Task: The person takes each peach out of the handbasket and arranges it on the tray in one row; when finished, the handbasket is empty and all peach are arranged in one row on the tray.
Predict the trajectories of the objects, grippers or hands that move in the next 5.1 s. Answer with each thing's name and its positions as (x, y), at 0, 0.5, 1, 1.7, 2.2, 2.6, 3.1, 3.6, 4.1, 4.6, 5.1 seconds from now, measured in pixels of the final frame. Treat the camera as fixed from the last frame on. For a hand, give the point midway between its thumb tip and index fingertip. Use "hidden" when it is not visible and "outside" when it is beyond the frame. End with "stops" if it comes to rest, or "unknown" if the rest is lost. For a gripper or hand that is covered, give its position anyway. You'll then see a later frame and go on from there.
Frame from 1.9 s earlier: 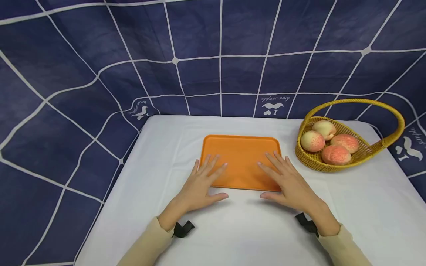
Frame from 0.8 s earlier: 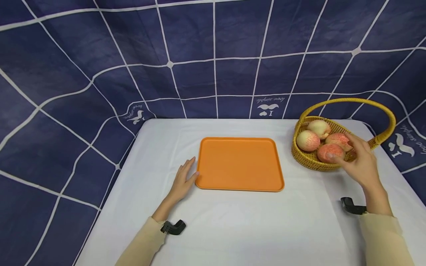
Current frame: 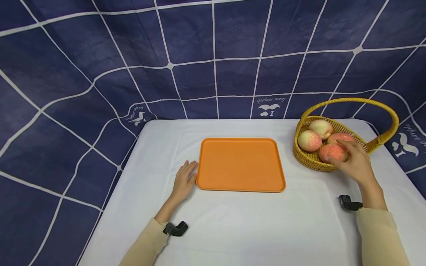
pink peach: (332, 153) (331, 153) (330, 153) (331, 147) (298, 140) (249, 142) (212, 150) (207, 155) (207, 158) stops
right hand: (336, 149) (333, 151) (335, 149) (337, 144) (302, 138) (251, 140) (211, 147) (205, 152) (205, 154) (206, 155) (228, 151)

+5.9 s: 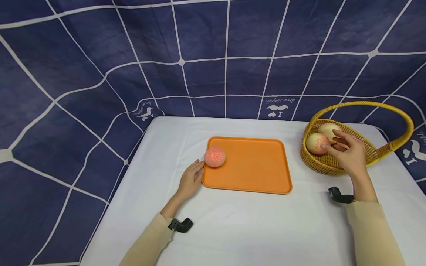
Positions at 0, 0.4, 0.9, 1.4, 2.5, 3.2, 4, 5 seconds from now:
pale yellow peach with pink blush: (317, 143) (318, 144) (318, 143) (320, 142) (279, 146) (241, 155) (236, 157) (236, 157)
right hand: (332, 139) (326, 139) (323, 140) (325, 140) (284, 147) (241, 155) (237, 158) (236, 156)

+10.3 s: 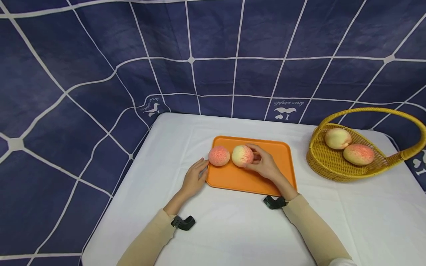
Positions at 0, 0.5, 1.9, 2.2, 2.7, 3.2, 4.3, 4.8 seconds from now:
right hand: (243, 156) (241, 159) (348, 134) (369, 133) (370, 141) (363, 145) stops

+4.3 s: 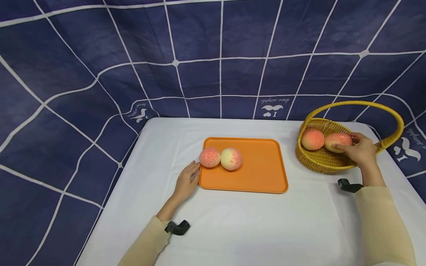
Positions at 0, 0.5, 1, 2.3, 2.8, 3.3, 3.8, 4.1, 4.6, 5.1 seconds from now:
oblong pink and yellow peach: (338, 143) (340, 142) (312, 145) (254, 157) stops
right hand: (345, 139) (346, 140) (317, 145) (254, 157) (253, 157) (253, 157) (265, 153) (292, 143) (326, 130) (320, 131)

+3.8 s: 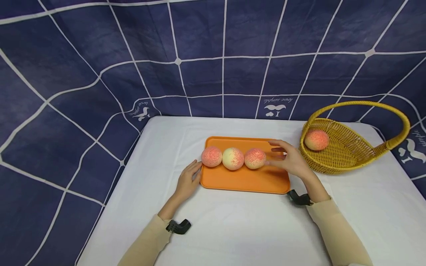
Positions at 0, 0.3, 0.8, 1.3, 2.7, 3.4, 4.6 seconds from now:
cream and coral peach: (316, 140) (316, 140) (316, 140) (316, 140) (320, 139) (286, 154) (278, 159)
right hand: (267, 153) (295, 143) (330, 131) (324, 132) (325, 136) (291, 155) (280, 159)

